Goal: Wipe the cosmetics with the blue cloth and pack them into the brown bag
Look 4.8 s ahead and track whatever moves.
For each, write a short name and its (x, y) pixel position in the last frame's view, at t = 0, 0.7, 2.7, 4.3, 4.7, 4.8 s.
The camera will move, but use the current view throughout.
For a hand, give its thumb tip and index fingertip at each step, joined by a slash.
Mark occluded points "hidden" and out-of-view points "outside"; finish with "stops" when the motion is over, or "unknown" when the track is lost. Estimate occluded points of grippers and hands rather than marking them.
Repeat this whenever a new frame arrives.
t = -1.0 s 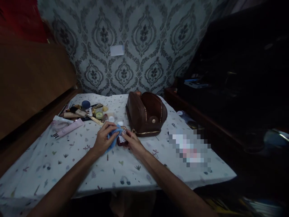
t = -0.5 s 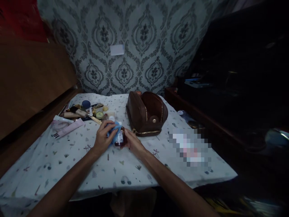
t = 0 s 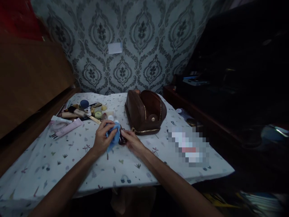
blue cloth: (113, 136) (117, 137) hidden (121, 122) stops
dark bottle with white cap: (121, 135) (121, 134) (122, 132) (164, 91) (148, 89) hidden
right hand: (121, 130)/(119, 133) (121, 134)/(120, 129) (124, 133)/(128, 133) (167, 87)/(168, 88) (150, 91)/(151, 88) (146, 92)/(146, 90)

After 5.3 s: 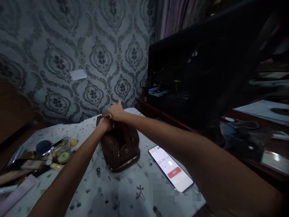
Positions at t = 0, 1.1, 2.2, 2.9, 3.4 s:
left hand: (114, 126)/(114, 123) (114, 127)/(112, 124) (116, 126)/(115, 123) (84, 151)/(88, 152) (88, 159)/(92, 161)
right hand: (110, 115)/(110, 114) (114, 118)/(112, 117) (114, 117)/(112, 117) (114, 118)/(111, 118) (114, 120)/(111, 119)

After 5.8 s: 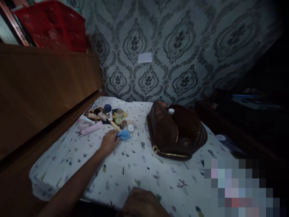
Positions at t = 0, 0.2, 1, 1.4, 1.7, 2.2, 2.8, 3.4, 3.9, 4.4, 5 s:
blue cloth: (124, 134) (121, 133) (118, 133) (112, 133) (112, 132) (130, 129) (136, 141) (113, 123) hidden hidden hidden
beige tube with white cap: (131, 126) (131, 126) (131, 126) (131, 126) (131, 126) (135, 128) (141, 132) (136, 136) (138, 134) stops
square gold compact: (124, 125) (124, 125) (124, 125) (124, 125) (124, 125) (124, 125) (124, 125) (124, 125) (122, 125) (127, 128) (128, 132)
foundation bottle with black cap: (101, 115) (101, 115) (101, 115) (101, 115) (101, 115) (101, 115) (101, 115) (101, 115) (101, 115) (101, 115) (104, 122)
left hand: (118, 137)/(120, 136) (116, 135)/(117, 135) (113, 137)/(115, 134) (107, 135)/(112, 131) (107, 134)/(111, 130) (127, 132)/(131, 125) (132, 144)/(139, 134) (115, 123)/(115, 124) (120, 120)/(125, 117) (120, 135)/(127, 135) (102, 116)/(108, 114)
right hand: outside (120, 192)/(115, 194) (124, 147)/(122, 147) (122, 150)/(120, 151) (123, 152)/(121, 154) (130, 145)/(129, 146) (139, 135)/(138, 133) (137, 135)/(139, 132) (140, 133)/(142, 132) (140, 135)/(142, 132) (138, 135)/(140, 133)

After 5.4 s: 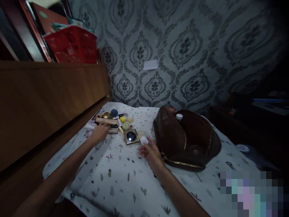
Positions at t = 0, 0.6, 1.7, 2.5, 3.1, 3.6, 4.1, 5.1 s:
blue cloth: hidden hidden (104, 126) (128, 144) (124, 151) (131, 146) (132, 142) (132, 149)
cream jar with navy lid: (114, 114) (115, 114) (116, 122) (137, 146) (133, 152) (144, 141) (144, 141) (137, 153)
left hand: (105, 129)/(110, 129) (111, 114)/(114, 110) (118, 120)/(116, 118) (133, 133)/(134, 133) (132, 135)/(136, 139) (134, 143)/(130, 128) (130, 137)/(128, 139) (134, 144)/(138, 144)
right hand: (142, 141)/(146, 137) (142, 141)/(147, 137) (144, 140)/(146, 137) (132, 151)/(135, 144) (129, 159)/(130, 143) (140, 143)/(140, 139) (144, 142)/(140, 140) (129, 156)/(133, 152)

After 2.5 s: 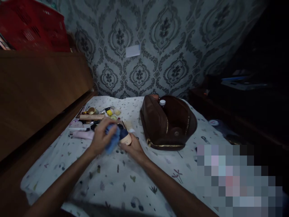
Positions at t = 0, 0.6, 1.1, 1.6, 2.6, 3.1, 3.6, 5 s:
blue cloth: (112, 138) (111, 146) (117, 140) (118, 135) (118, 142) (115, 147) (113, 136) (136, 137)
cream jar with navy lid: (125, 137) (120, 144) (129, 132) (129, 133) (124, 145) (121, 146) (115, 149) (155, 120)
left hand: (116, 126)/(119, 126) (117, 128)/(123, 132) (120, 136)/(116, 121) (115, 131)/(113, 133) (119, 137)/(123, 136) (115, 135)/(120, 135) (109, 126)/(118, 129) (138, 110)/(142, 125)
right hand: (119, 144)/(122, 136) (116, 152)/(116, 136) (125, 135)/(126, 131) (128, 134)/(126, 132) (116, 150)/(120, 144) (122, 135)/(118, 145) (112, 155)/(112, 142) (145, 125)/(151, 107)

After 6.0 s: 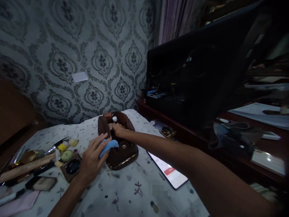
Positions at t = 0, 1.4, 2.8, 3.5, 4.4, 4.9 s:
blue cloth: (109, 146) (109, 146) (110, 146) (110, 146) (97, 123) (98, 123)
left hand: (107, 149)/(112, 139) (108, 149)/(112, 139) (108, 149)/(113, 139) (107, 148)/(113, 138) (114, 128)/(112, 125) (113, 127)/(111, 125)
right hand: (111, 132)/(112, 129) (111, 122)/(113, 119) (111, 134)/(115, 132) (111, 129)/(115, 128) (115, 124)/(113, 118) unknown

